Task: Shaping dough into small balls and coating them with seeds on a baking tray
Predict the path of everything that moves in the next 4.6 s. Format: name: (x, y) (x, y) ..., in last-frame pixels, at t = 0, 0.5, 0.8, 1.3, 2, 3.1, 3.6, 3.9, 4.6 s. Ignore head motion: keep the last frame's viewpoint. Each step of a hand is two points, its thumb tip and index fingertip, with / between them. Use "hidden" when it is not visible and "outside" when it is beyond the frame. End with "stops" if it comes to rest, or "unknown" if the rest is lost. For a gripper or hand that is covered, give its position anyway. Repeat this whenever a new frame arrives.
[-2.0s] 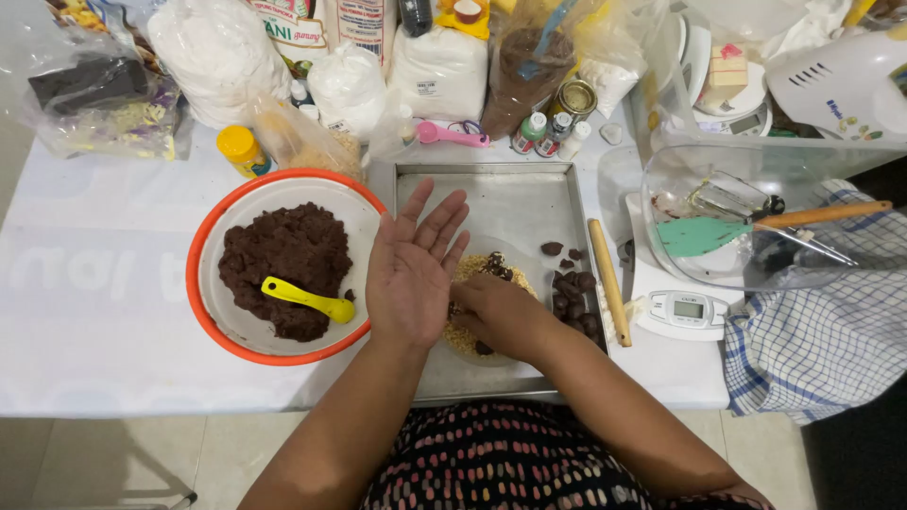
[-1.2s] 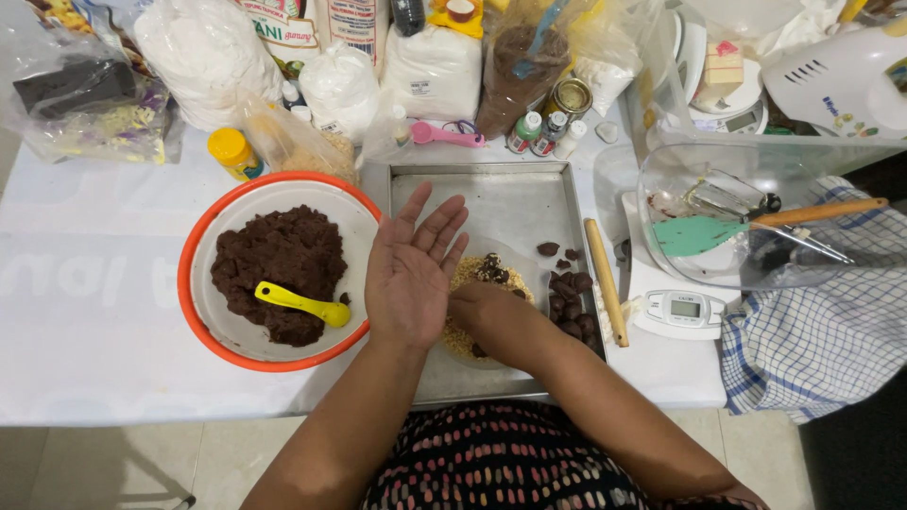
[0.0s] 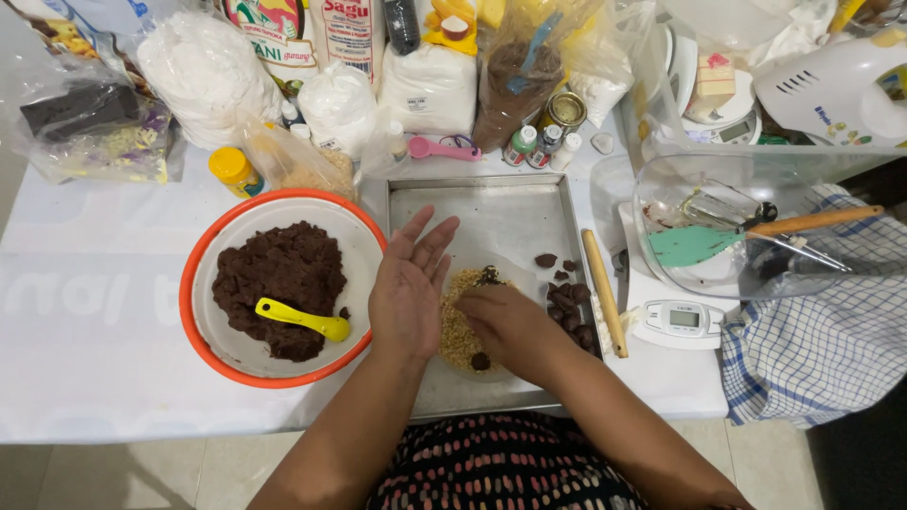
left hand: (393, 233)/(427, 206) (414, 241)/(467, 216) (397, 241)/(447, 212) (429, 250)/(479, 230) (414, 247)/(463, 223) (389, 239)/(440, 206) (401, 241)/(456, 210) (411, 241)/(460, 213) (385, 237)/(423, 203)
right hand: (469, 319)/(454, 303) (442, 356)/(423, 316) (446, 358)/(432, 303) (451, 344)/(442, 292) (456, 340)/(447, 290) (456, 349)/(442, 298) (498, 297)/(477, 266) (447, 318)/(433, 294) (513, 272)/(509, 264)

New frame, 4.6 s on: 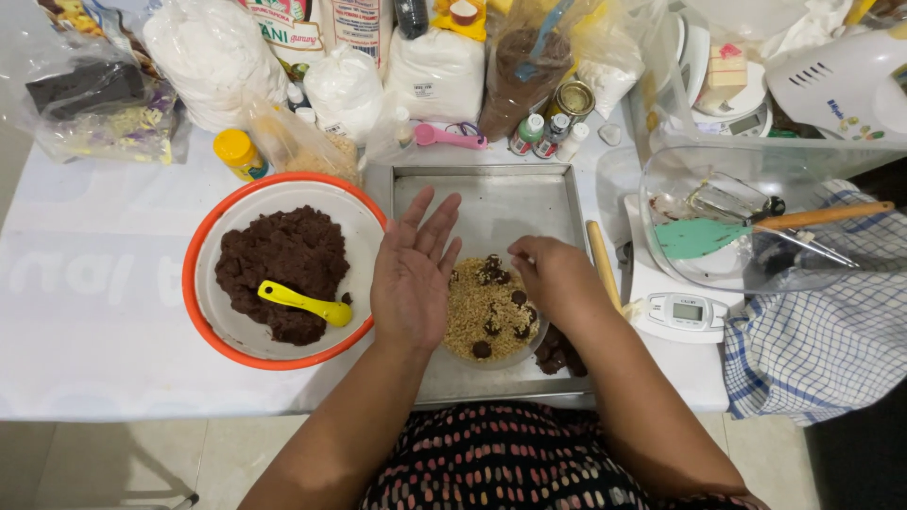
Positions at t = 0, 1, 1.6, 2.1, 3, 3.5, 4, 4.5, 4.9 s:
right hand: (517, 262)/(513, 254) (479, 316)/(471, 307) (452, 328)/(444, 320) (452, 324)/(445, 316) (449, 328)/(443, 318) (443, 327)/(436, 316) (459, 313)/(453, 298) (475, 298)/(462, 284) (457, 319)/(456, 305)

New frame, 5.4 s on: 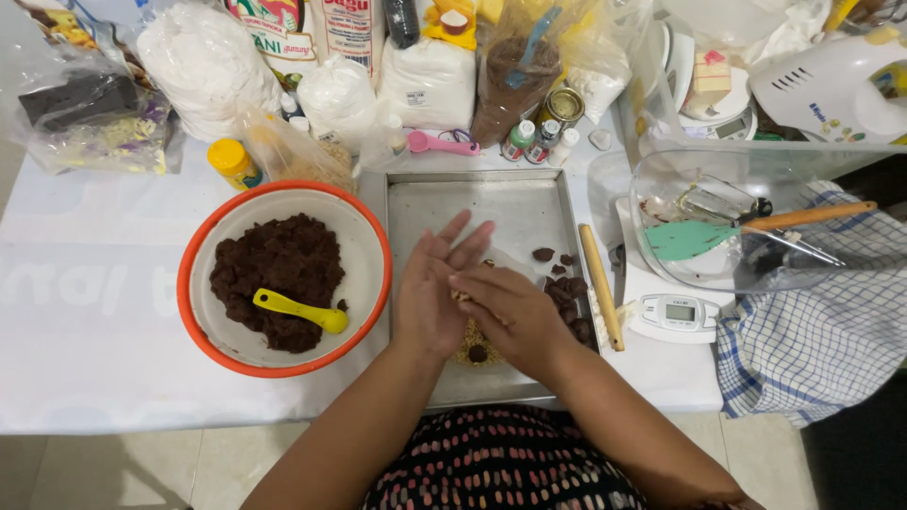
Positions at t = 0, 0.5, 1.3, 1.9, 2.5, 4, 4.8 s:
seed-coated chocolate dough ball: (462, 295) (450, 290) (446, 290) (444, 290) (515, 259) hidden hidden
left hand: (424, 230)/(463, 211) (398, 225)/(451, 196) (426, 232)/(478, 211) (397, 231)/(451, 202) (399, 233)/(437, 205) (395, 231)/(431, 201) (392, 231)/(427, 201)
right hand: (459, 305)/(450, 277) (461, 328)/(453, 283) (440, 340)/(427, 291) (489, 300)/(468, 258) (507, 266)/(508, 246) (495, 309)/(489, 296) (456, 316)/(456, 309)

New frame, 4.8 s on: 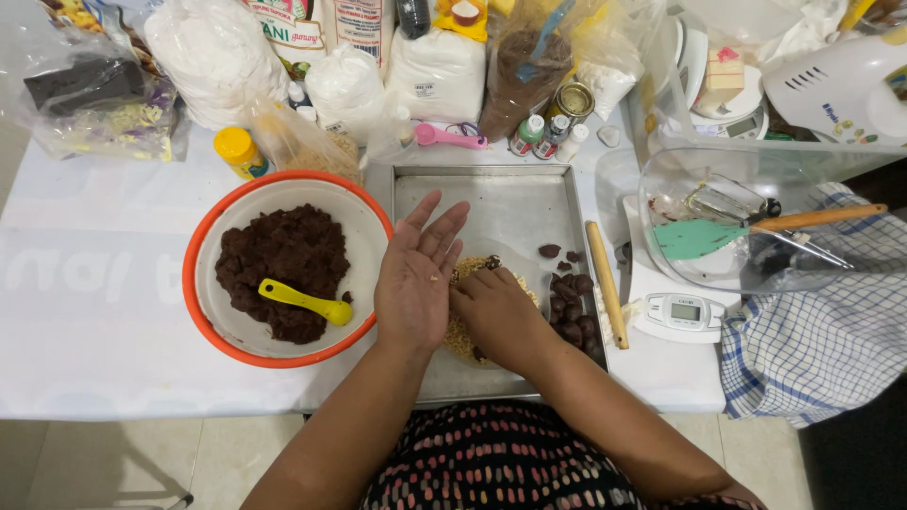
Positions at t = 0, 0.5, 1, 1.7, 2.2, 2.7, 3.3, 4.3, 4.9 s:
right hand: (460, 309)/(460, 302) (480, 324)/(476, 311) (465, 333)/(459, 330) (459, 330)/(451, 311) (454, 322)/(443, 309) (452, 320)/(442, 308) (457, 316)/(449, 304) (456, 326)/(450, 313) (468, 320)/(456, 311)

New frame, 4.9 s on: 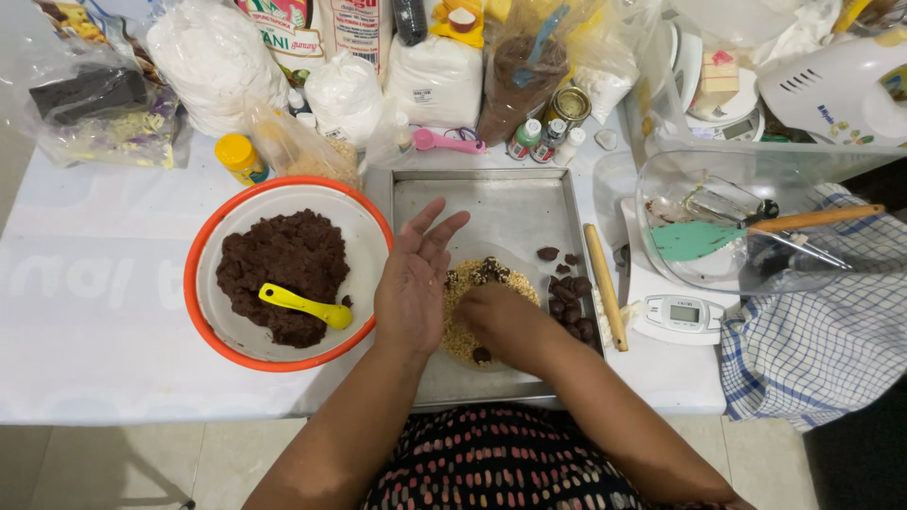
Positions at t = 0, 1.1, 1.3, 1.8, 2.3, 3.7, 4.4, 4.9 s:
seed-coated chocolate dough ball: hidden hidden hidden hidden hidden (408, 210) (449, 193) (449, 162)
left hand: (404, 226)/(438, 199) (401, 221)/(452, 194) (434, 231)/(484, 208) (397, 221)/(450, 193) (440, 217)/(486, 196) (375, 154)/(421, 136) (412, 141)/(451, 117) (410, 109)/(452, 85)
right hand: (467, 323)/(456, 314) (464, 326)/(454, 282) (461, 323)/(452, 271) (456, 345)/(438, 299) (461, 300)/(456, 244) (491, 252)/(485, 206) (514, 215)/(500, 166) (496, 181)/(480, 137)

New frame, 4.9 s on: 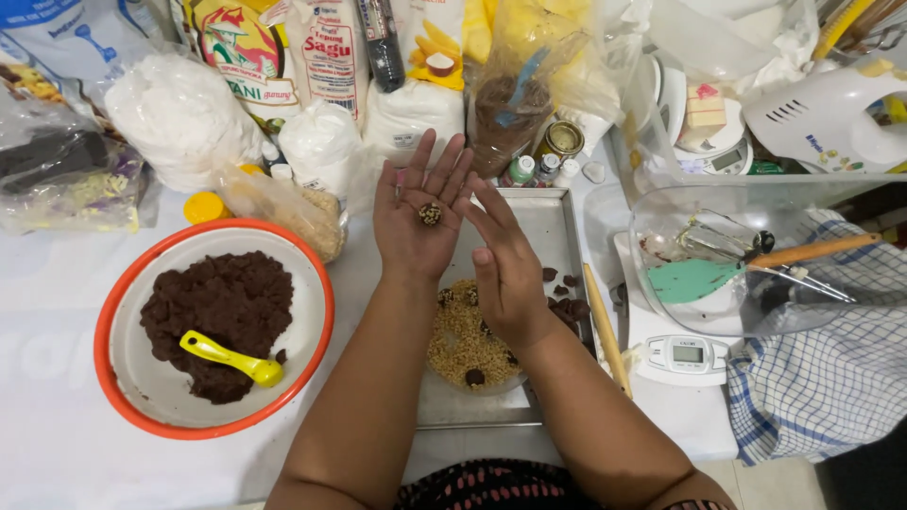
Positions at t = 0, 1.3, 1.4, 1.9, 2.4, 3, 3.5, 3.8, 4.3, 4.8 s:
seed-coated chocolate dough ball: (431, 214) (437, 234) (440, 250) hidden hidden hidden hidden hidden hidden hidden
seed-coated chocolate dough ball: hidden hidden hidden hidden hidden hidden hidden (482, 306) (484, 309) (463, 281)
left hand: (387, 162)/(430, 135) (407, 176)/(453, 157) (413, 190)/(458, 172) (379, 196)/(432, 164) (396, 196)/(441, 170) (384, 201)/(432, 172) (405, 199)/(458, 173) (371, 198)/(418, 164) (385, 199)/(437, 170) (433, 209)/(485, 196)
right hand: (481, 245)/(462, 198) (567, 215)/(517, 181) (543, 220)/(505, 188) (429, 289)/(424, 234) (411, 309)/(394, 259) (432, 299)/(421, 255) (440, 270)/(432, 247) (475, 252)/(470, 238) (497, 316)/(482, 301) (463, 293)/(458, 268)

